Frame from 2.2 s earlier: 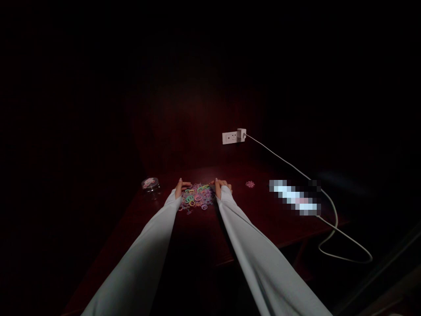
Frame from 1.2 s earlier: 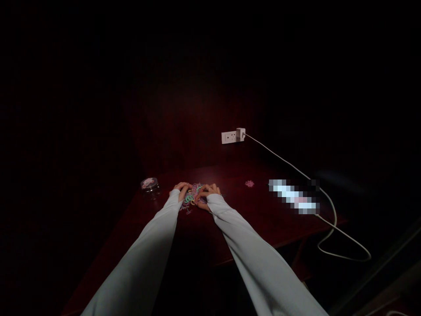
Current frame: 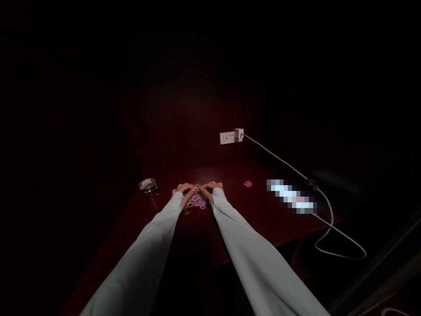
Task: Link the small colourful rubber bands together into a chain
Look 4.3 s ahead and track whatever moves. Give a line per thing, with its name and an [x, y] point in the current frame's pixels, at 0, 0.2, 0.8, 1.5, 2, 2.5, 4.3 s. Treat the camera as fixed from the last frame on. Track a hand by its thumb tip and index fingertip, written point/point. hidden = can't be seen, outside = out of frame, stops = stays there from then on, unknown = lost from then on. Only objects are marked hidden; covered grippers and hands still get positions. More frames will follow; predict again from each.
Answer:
small pink rubber band: hidden hidden hidden [201, 189] [207, 185] [248, 179] hidden
left hand: [195, 188]/[195, 193] [197, 189]/[194, 193] [195, 187]/[195, 196] [194, 188]/[196, 195] [192, 188]/[192, 194] [190, 190]/[190, 192] [191, 184]/[195, 184]
right hand: [198, 185]/[199, 188] [199, 185]/[199, 188] [199, 189]/[198, 192] [200, 189]/[198, 193] [207, 182]/[206, 188] [248, 175]/[249, 181] [201, 180]/[197, 186]

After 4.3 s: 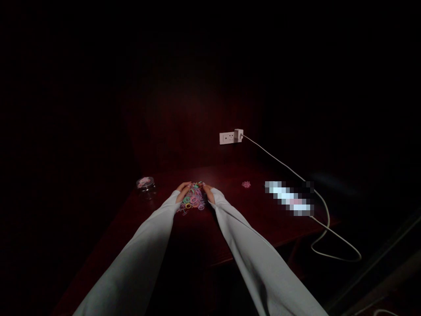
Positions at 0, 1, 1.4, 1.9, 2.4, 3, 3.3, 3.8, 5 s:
left hand: [189, 184]/[193, 184] [190, 189]/[191, 187] [192, 194]/[192, 191] [187, 188]/[186, 187] [184, 189]/[186, 188] [189, 193]/[191, 188] [186, 192]/[189, 188] [187, 193]/[189, 191] [193, 189]/[196, 185]
right hand: [200, 180]/[195, 186] [204, 183]/[201, 186] [197, 202]/[195, 192] [202, 191]/[201, 190] [204, 192]/[202, 190] [203, 191]/[197, 189] [199, 194]/[198, 193] [192, 195]/[197, 193] [196, 186]/[196, 188]

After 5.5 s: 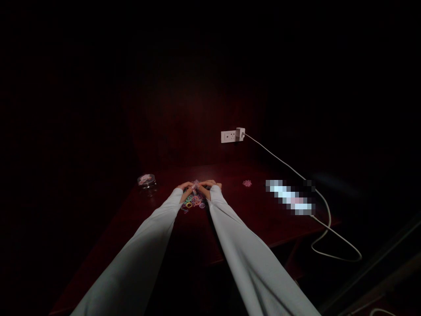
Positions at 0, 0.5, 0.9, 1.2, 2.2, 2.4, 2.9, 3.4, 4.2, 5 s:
small pink rubber band: hidden [195, 184] [196, 185] [199, 183] [246, 178] hidden hidden hidden hidden hidden
right hand: [196, 183]/[196, 184] [195, 183]/[195, 184] [197, 182]/[196, 184] [198, 183]/[198, 184] [245, 175]/[245, 179] [249, 176]/[248, 180] [210, 180]/[209, 179] [200, 185]/[200, 186] stops

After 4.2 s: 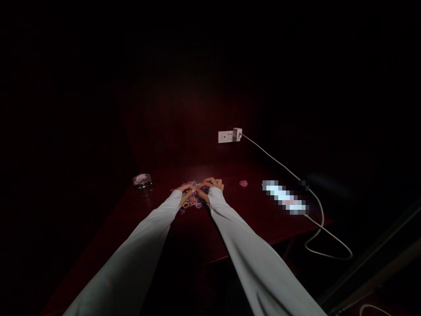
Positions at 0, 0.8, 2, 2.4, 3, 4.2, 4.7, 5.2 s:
small pink rubber band: hidden [197, 186] [196, 187] [204, 185] [245, 178] hidden hidden hidden
left hand: [198, 188]/[194, 193] [195, 188]/[196, 189] [196, 190]/[194, 193] [192, 186]/[193, 191] [162, 170]/[167, 175] [166, 173]/[170, 179] [167, 178]/[171, 180] unknown
right hand: [196, 189]/[197, 189] [198, 187]/[198, 187] [195, 185]/[196, 188] [203, 181]/[204, 186] [245, 177]/[245, 180] [193, 207]/[196, 190] [209, 184]/[209, 185] [205, 185]/[203, 188]

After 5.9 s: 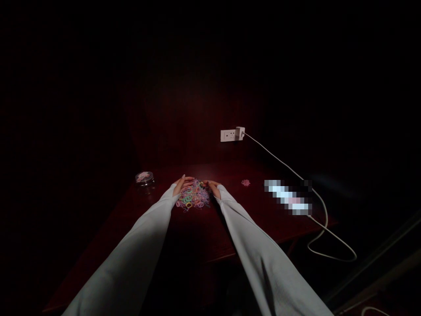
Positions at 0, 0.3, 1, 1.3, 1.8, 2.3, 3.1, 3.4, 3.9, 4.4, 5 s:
left hand: [188, 172]/[192, 178] [189, 170]/[195, 176] [191, 187]/[188, 185] [193, 193]/[189, 186] [187, 186]/[186, 182] [188, 182]/[187, 179] [188, 193]/[189, 188] [191, 191]/[189, 190] [191, 190]/[190, 190] [197, 191]/[195, 190] [198, 191]/[198, 191]
right hand: [205, 176]/[199, 182] [202, 175]/[197, 180] [209, 177]/[207, 182] [205, 181]/[204, 183] [204, 181]/[204, 185] [203, 182]/[204, 186] [202, 184]/[203, 187] [203, 184]/[203, 188] [204, 185]/[201, 185] [200, 187]/[199, 186] [199, 187]/[199, 188]

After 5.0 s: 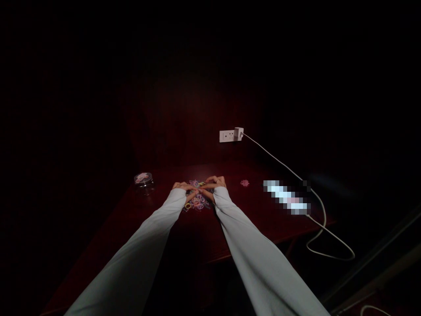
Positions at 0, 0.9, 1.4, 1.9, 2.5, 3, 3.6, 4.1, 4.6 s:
small pink rubber band: [199, 189] [209, 179] [244, 177] hidden hidden hidden hidden hidden hidden
right hand: [198, 188]/[198, 189] [208, 177]/[209, 180] [245, 174]/[244, 178] [252, 171]/[249, 176] [199, 188]/[200, 187] [199, 190]/[199, 190] stops

